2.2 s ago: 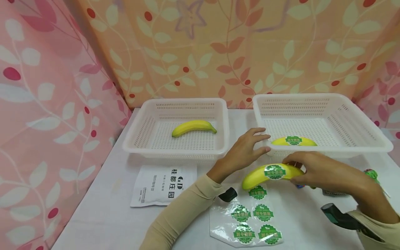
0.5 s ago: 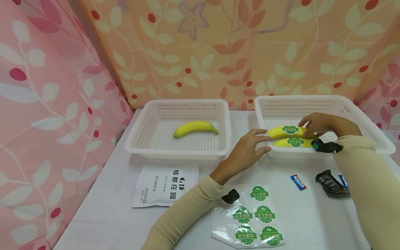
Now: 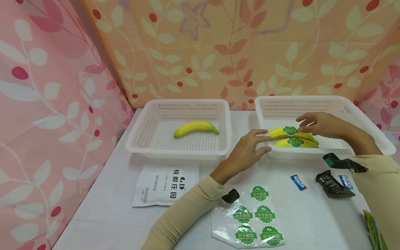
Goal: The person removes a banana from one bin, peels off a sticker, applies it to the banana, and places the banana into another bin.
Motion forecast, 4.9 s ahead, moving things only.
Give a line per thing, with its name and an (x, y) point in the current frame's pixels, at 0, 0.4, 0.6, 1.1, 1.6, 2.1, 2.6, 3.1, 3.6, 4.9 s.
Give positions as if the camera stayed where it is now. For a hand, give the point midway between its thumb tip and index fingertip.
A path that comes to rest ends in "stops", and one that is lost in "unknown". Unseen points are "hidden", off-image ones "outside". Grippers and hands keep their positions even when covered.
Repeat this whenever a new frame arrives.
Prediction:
left hand: (272, 145) (272, 145) (273, 146) (263, 160) (205, 151) (195, 153) (187, 153) stops
right hand: (299, 128) (293, 141) (290, 146) (290, 148) (290, 147) (290, 147) (278, 142) (227, 131) (201, 127) (198, 134)

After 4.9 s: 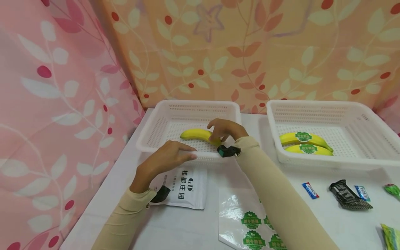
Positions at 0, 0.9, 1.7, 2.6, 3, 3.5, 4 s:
yellow banana: (203, 135) (219, 118) (254, 166) (252, 170) stops
left hand: (196, 155) (196, 155) (196, 154) (234, 180) (251, 198) stops
right hand: (207, 136) (226, 123) (263, 168) (260, 171) stops

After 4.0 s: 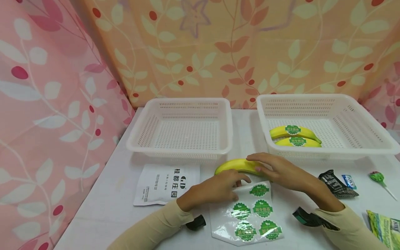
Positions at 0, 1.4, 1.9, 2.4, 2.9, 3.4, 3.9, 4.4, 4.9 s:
round green sticker: (259, 190) (256, 181) (255, 173) (246, 168) (245, 166) (243, 170) stops
left hand: (243, 192) (246, 190) (251, 180) (241, 172) (240, 169) (240, 172) stops
right hand: (250, 165) (260, 183) (259, 176) (250, 171) (251, 167) (248, 171) (248, 170) (243, 174) (243, 173)

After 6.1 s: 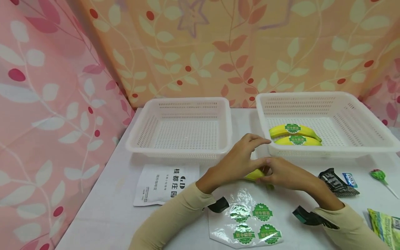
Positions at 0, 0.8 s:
yellow banana: (249, 174) (267, 171)
round green sticker: (252, 170) (265, 169)
left hand: (271, 153) (272, 141)
right hand: (255, 179) (279, 177)

